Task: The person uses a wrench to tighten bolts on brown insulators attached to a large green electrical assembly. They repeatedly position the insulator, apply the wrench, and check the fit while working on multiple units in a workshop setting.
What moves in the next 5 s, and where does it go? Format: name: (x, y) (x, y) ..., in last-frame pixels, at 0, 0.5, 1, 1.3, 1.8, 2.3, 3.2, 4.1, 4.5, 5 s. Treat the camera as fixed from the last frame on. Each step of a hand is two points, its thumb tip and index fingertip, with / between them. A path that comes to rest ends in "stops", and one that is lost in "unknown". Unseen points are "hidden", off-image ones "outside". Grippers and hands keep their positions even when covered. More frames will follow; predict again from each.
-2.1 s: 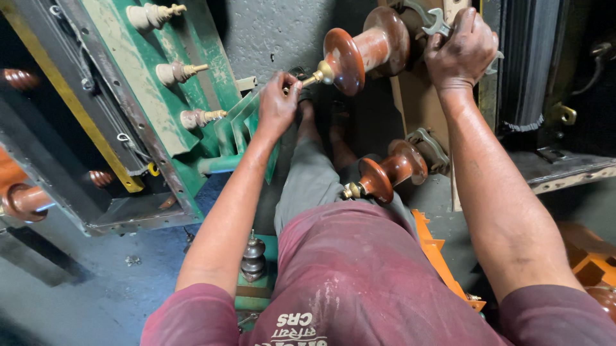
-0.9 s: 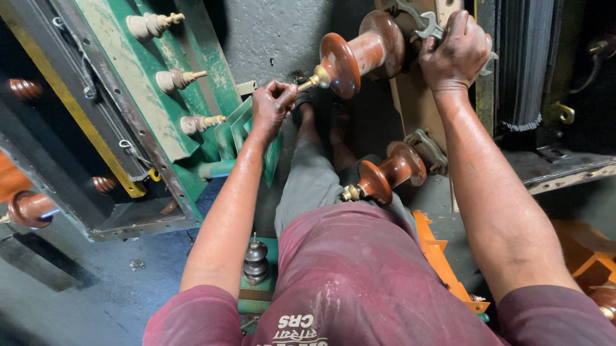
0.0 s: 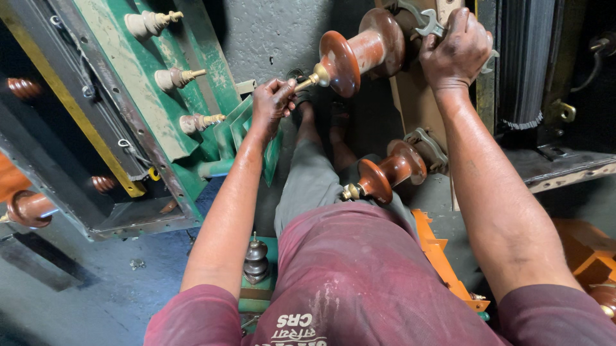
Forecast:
steel open-ended wrench: (459, 41) (459, 41) (461, 41) (460, 40) (459, 42) (459, 42) (387, 47) (361, 79) (355, 57) (313, 83)
small brass nut: (314, 78) (314, 78) (314, 78) (314, 78) (314, 78) (314, 78) (314, 78) (318, 79) (320, 78) (341, 70)
left hand: (295, 78)/(294, 91) (287, 75)/(293, 87) (286, 71)/(296, 90) (302, 82)/(301, 89) (293, 73)/(297, 88) (290, 76)/(296, 85) (302, 69)/(311, 83) (304, 80)/(320, 87) (307, 82)/(320, 85) (265, 113)/(276, 119)
right hand: (438, 39)/(451, 26) (439, 41)/(452, 28) (441, 41)/(453, 27) (440, 39)/(454, 25) (438, 40)/(451, 27) (437, 40)/(450, 27) (397, 32)/(383, 37) (359, 71)/(355, 78) (345, 34)/(344, 14) (288, 88)/(293, 74)

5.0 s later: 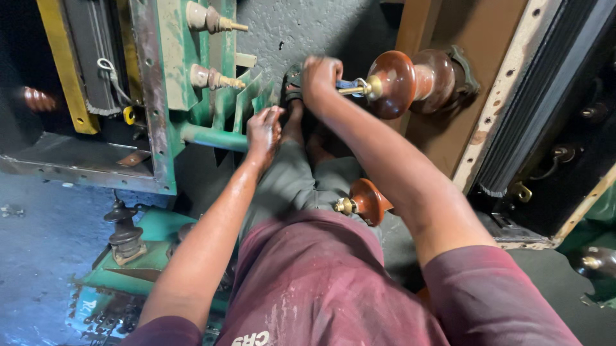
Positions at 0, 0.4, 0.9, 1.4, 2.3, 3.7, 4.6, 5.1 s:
steel open-ended wrench: (332, 88) (387, 117) (327, 59) (327, 92) (343, 83) (348, 77) (344, 80) (364, 49)
left hand: (279, 99)/(285, 109) (274, 120)/(281, 126) (271, 116)/(277, 123) (275, 115)/(278, 122) (342, 90)/(341, 86) (340, 77)/(345, 82) (337, 72)/(335, 89) (341, 74)/(343, 86)
right hand: (307, 83)/(315, 72) (385, 112)/(386, 109) (302, 65)/(325, 62) (324, 101)/(327, 94) (354, 90)/(348, 75) (361, 81)/(364, 68) (363, 84)/(361, 72) (364, 72)/(369, 62)

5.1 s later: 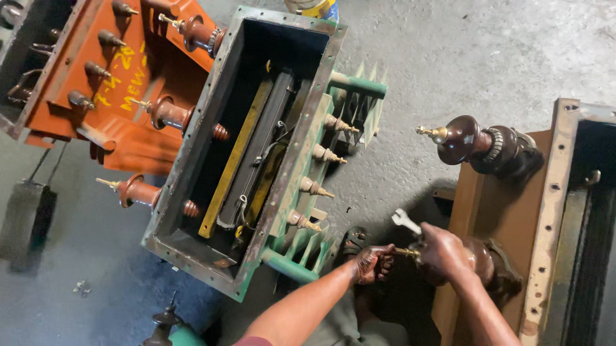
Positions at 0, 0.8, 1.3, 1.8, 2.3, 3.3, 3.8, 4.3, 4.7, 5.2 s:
steel open-ended wrench: (416, 229) (411, 235) (394, 251) (412, 233) (421, 223) (394, 250) (396, 248) (413, 229) (396, 247) (431, 226)
right hand: (415, 246)/(420, 239) (414, 249)/(416, 240) (407, 259)/(410, 250) (413, 235)/(413, 239) (420, 241)/(418, 237) (406, 252)/(406, 247) (403, 252)/(409, 247) (407, 243)/(411, 237) (405, 247)/(408, 243) (414, 241)/(425, 238)

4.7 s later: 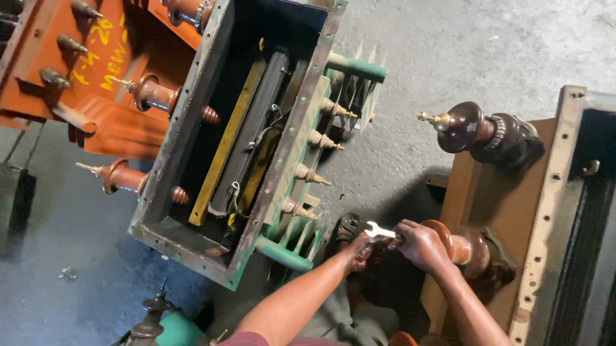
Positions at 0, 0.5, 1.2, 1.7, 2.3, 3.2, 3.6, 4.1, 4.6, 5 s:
steel open-ended wrench: (392, 235) (427, 214) (396, 231) (415, 222) (426, 211) (448, 171) (452, 197) (460, 221) (458, 208) (425, 230)
left hand: (395, 232)/(396, 234) (390, 241)/(392, 241) (391, 239)/(398, 240) (395, 238)/(399, 239) (399, 239)/(403, 239) (369, 270)/(373, 271) (366, 276)/(370, 284) (374, 273)/(378, 277) stops
right hand: (400, 235)/(404, 231) (410, 229)/(421, 226) (403, 250)/(399, 234) (411, 231)/(419, 227) (421, 223)/(428, 217) (432, 214)/(422, 209) (449, 223)/(440, 202) (476, 227)/(466, 217) (465, 232)/(463, 219) (464, 237)/(447, 216)

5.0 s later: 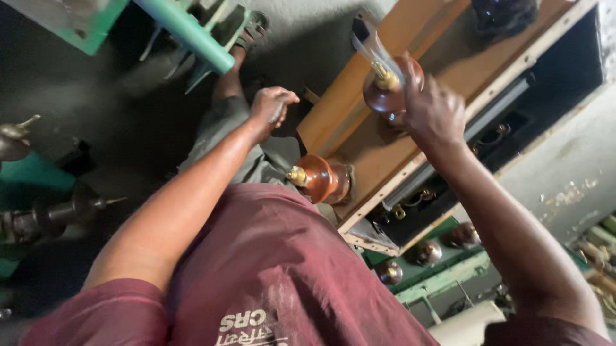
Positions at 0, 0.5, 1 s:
steel open-ended wrench: (390, 65) (426, 30) (392, 72)
right hand: (424, 86)/(425, 57) (428, 76)/(428, 37) (416, 100)/(419, 60)

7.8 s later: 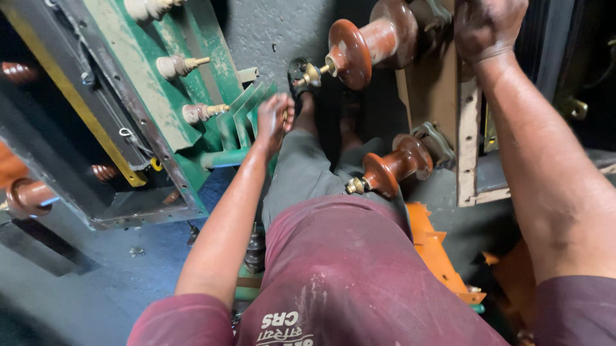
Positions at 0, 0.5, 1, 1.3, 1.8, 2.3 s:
steel open-ended wrench: hidden outside (347, 18) (324, 69) hidden hidden
left hand: (287, 93)/(292, 101) (284, 220)/(285, 215) (288, 251)/(288, 246) (281, 261)/(281, 259) (255, 300)/(256, 301) (294, 234)/(297, 233)
right hand: (473, 3)/(470, 6) outside (322, 44)/(312, 30) (329, 85)/(322, 71) (324, 124)/(322, 108) (314, 128)/(315, 110)

